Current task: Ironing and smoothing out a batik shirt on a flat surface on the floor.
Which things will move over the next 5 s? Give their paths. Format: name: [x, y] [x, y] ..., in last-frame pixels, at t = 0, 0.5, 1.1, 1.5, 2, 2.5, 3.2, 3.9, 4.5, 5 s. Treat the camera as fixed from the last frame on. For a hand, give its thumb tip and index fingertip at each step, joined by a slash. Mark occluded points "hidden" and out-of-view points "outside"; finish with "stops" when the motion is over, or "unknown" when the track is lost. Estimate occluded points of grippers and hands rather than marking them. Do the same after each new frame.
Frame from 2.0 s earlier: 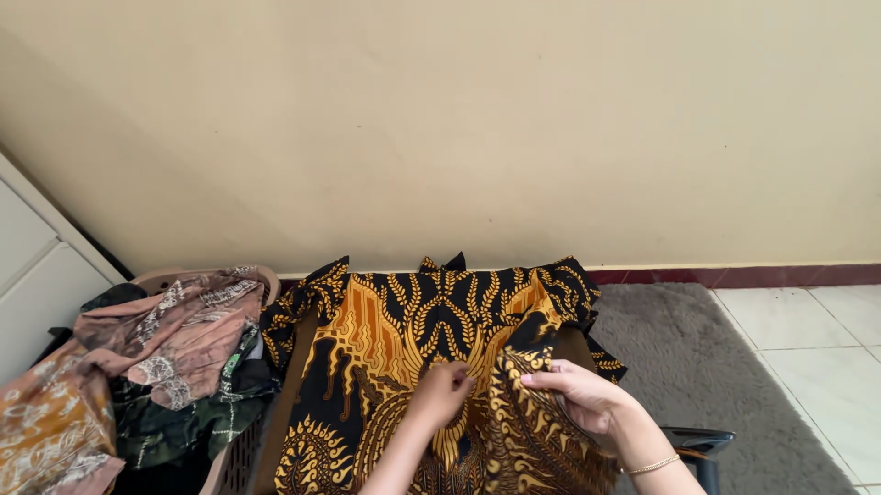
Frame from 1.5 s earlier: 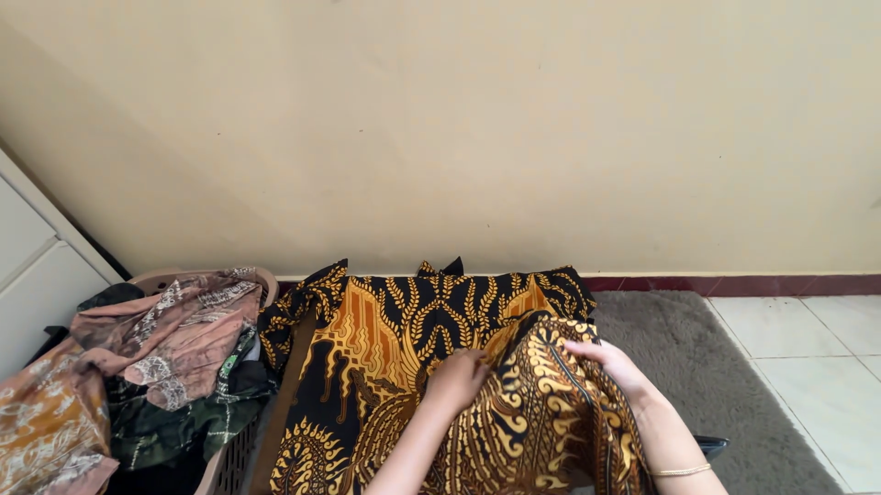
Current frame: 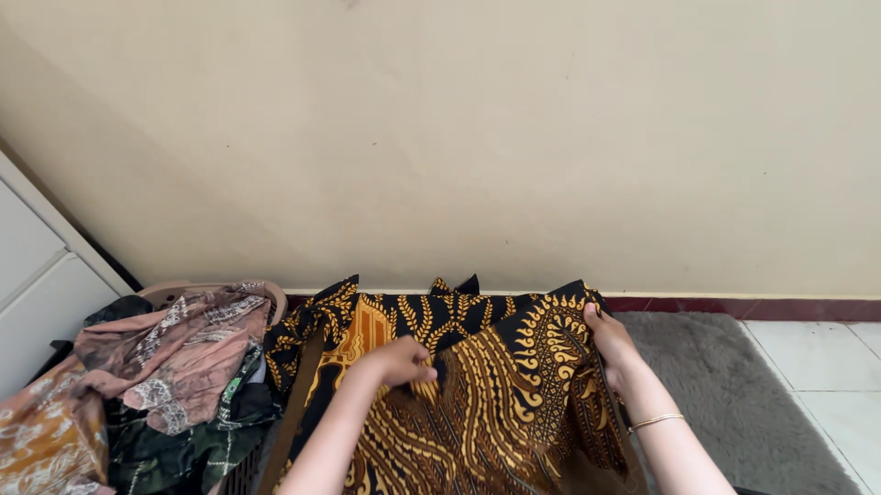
black and gold batik shirt: [447, 392] [451, 397] [449, 394] [444, 392] [440, 369] [473, 383] [480, 381] [468, 372] [463, 368] [452, 337]
left hand: [438, 377]/[419, 379] [419, 421]/[403, 413] [430, 402]/[417, 404] [448, 369]/[426, 375] [446, 285]/[433, 290] [374, 322]/[354, 326] [365, 323]/[364, 317] [359, 325]/[340, 329] [361, 314]/[355, 319] [325, 279]/[317, 274]
right hand: [589, 305]/[570, 308] [570, 379]/[565, 364] [498, 486]/[496, 480] [466, 428]/[457, 435] [502, 333]/[482, 339] [575, 404]/[573, 410] [607, 363]/[595, 371] [612, 325]/[584, 365] [585, 336]/[579, 346] [599, 246]/[617, 238]

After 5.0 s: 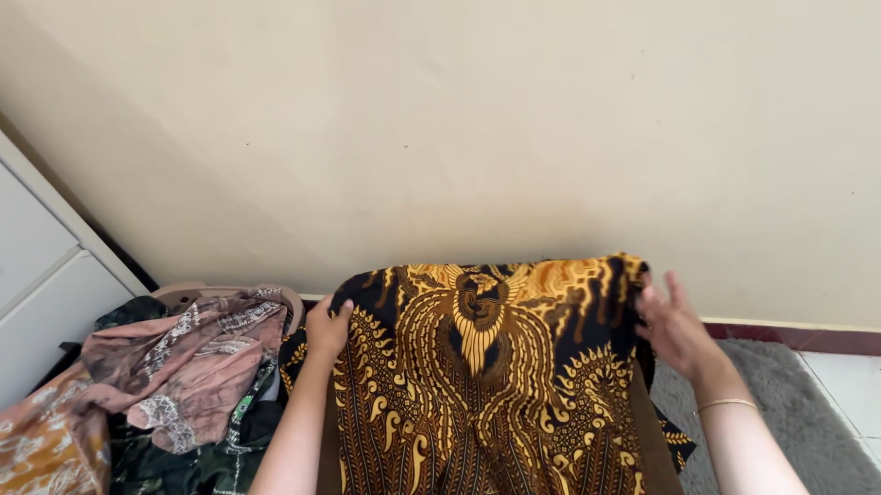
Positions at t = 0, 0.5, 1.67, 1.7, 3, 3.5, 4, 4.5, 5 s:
black and gold batik shirt: [482, 371] [483, 391] [504, 260] [505, 261] [479, 410] [483, 402] [481, 395] [476, 398] [479, 412]
left hand: [349, 299]/[341, 293] [369, 426]/[358, 416] [359, 246]/[364, 241] [360, 245]/[364, 238] [348, 422]/[305, 427] [396, 340]/[395, 321] [375, 302]/[368, 300] [373, 337]/[334, 326] [350, 392]/[314, 371]
right hand: [650, 281]/[669, 271] [603, 413]/[623, 408] [679, 252]/[650, 244] [685, 251]/[656, 242] [642, 472]/[635, 451] [619, 434]/[624, 433] [619, 431]/[616, 429] [620, 428]/[619, 433] [647, 480]/[637, 464]

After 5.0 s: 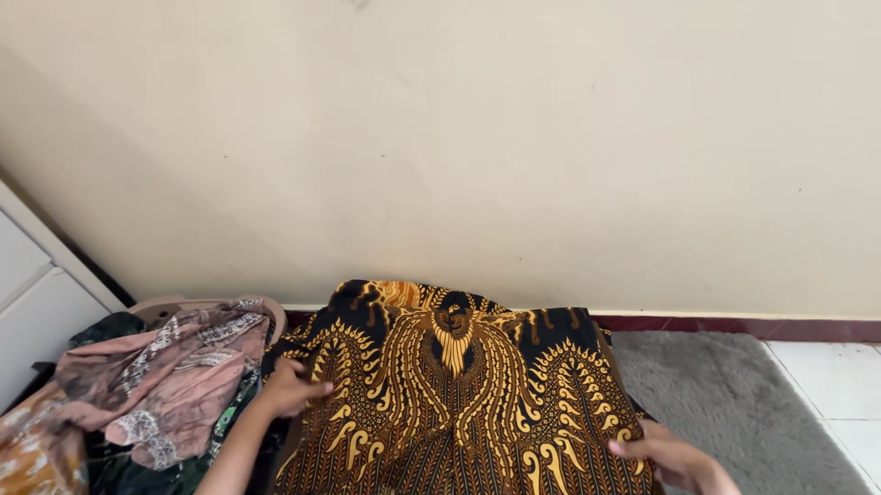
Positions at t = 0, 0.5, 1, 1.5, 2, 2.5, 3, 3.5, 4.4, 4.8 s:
black and gold batik shirt: [454, 392] [452, 392] [449, 368] [443, 351] [443, 354] [444, 362] [443, 387] [441, 401] stops
left hand: [329, 381]/[293, 364] [304, 449]/[296, 440] [337, 326]/[320, 317] [384, 294]/[382, 285] [377, 290]/[362, 291] [457, 345]/[439, 334] [442, 470]/[434, 462] outside/[426, 486] outside outside
right hand: [608, 442]/[600, 429] [619, 455]/[608, 435] [570, 356]/[588, 335] [542, 333]/[539, 316] [543, 339]/[541, 318] [521, 369]/[515, 350] [471, 486]/[464, 480] outside/[472, 487] [485, 454]/[483, 462] [480, 462]/[481, 469]

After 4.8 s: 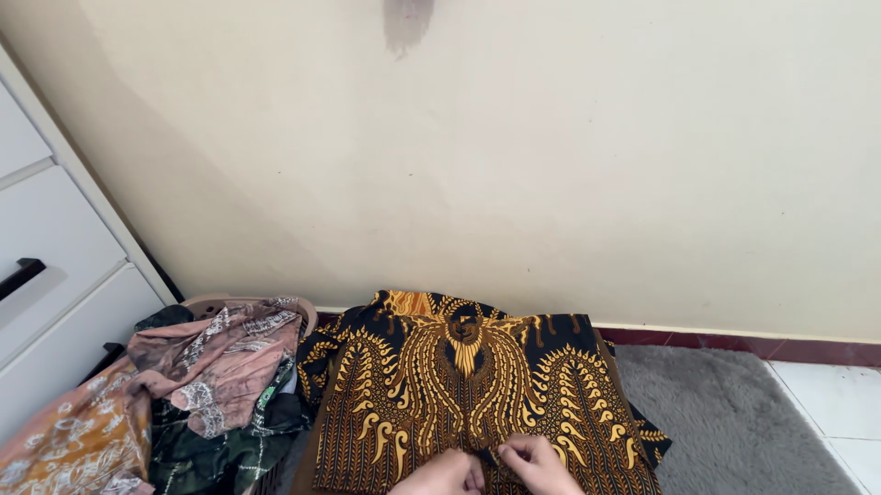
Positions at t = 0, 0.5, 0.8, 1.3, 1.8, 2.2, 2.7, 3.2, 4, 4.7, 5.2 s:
black and gold batik shirt: [471, 396] [471, 398] [466, 400] [470, 395] [475, 393] [470, 390] [465, 385] [468, 381] [467, 367] [470, 389] [468, 395]
left hand: outside/[476, 491] [478, 459]/[466, 457] [472, 465]/[459, 465] [480, 475]/[461, 468] [476, 457]/[453, 463] [481, 417]/[461, 381] [487, 407]/[465, 373] [527, 389]/[505, 354] [559, 361]/[547, 332] [539, 439]/[517, 398] [537, 443]/[511, 400]
right hand: [501, 451]/[502, 458] [503, 480]/[500, 475] [600, 453]/[614, 433] [626, 478]/[626, 470] unknown

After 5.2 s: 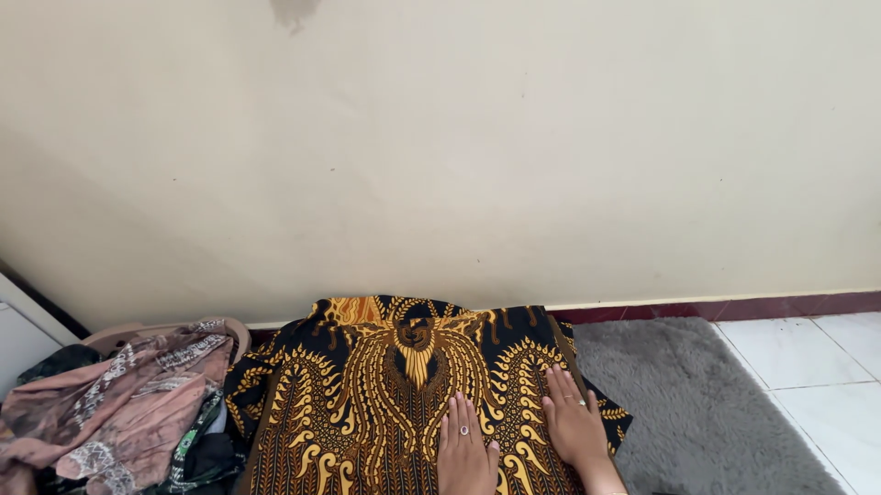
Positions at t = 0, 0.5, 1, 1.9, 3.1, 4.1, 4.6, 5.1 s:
black and gold batik shirt: [420, 401] [420, 404] [421, 403] [427, 394] [431, 393] [432, 385] [428, 386] [424, 384]
left hand: [495, 443]/[464, 402] [417, 421]/[396, 383] [368, 420]/[351, 385] [290, 423]/[299, 393] [291, 396]/[286, 372] [305, 343]/[296, 333] [301, 348]/[291, 329] [350, 372]/[348, 346]
right hand: [545, 398]/[548, 369] [549, 402]/[556, 372] [455, 412]/[459, 379] outside/[305, 447] unknown

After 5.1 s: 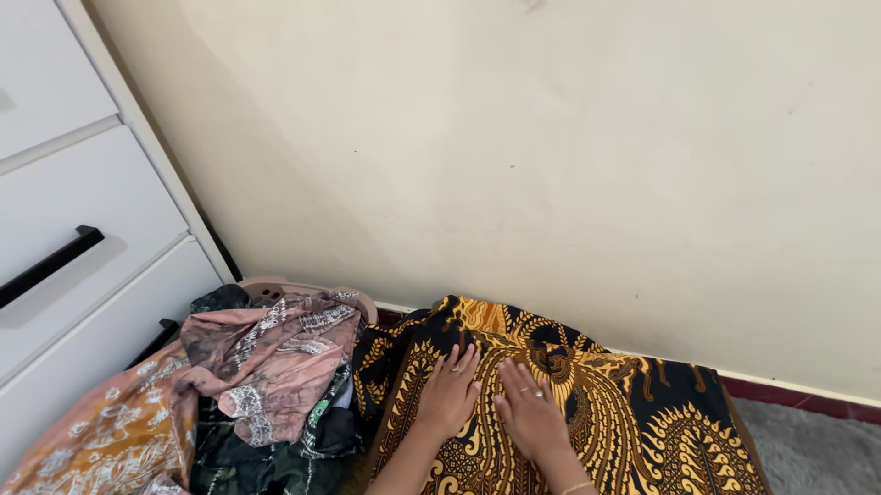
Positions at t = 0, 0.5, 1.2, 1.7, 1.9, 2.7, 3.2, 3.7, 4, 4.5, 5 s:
black and gold batik shirt: [553, 415] [550, 410] [555, 402] [552, 389] [552, 387] [558, 402] [563, 437] [558, 453] [565, 474] stops
left hand: [477, 379]/[476, 350] [479, 384]/[473, 347] [507, 373]/[503, 342] [507, 373]/[505, 343] [507, 374]/[507, 340] [511, 397]/[502, 359] [520, 444]/[502, 403] outside/[596, 459] outside/[614, 468] outside/[605, 467] outside/[605, 468]
right hand: [497, 396]/[502, 363] [510, 365]/[526, 345] [543, 341]/[545, 339] [543, 335]/[548, 336] [541, 335]/[545, 331] [592, 401]/[603, 370] [615, 480]/[632, 439] outside/[650, 469] outside outside outside

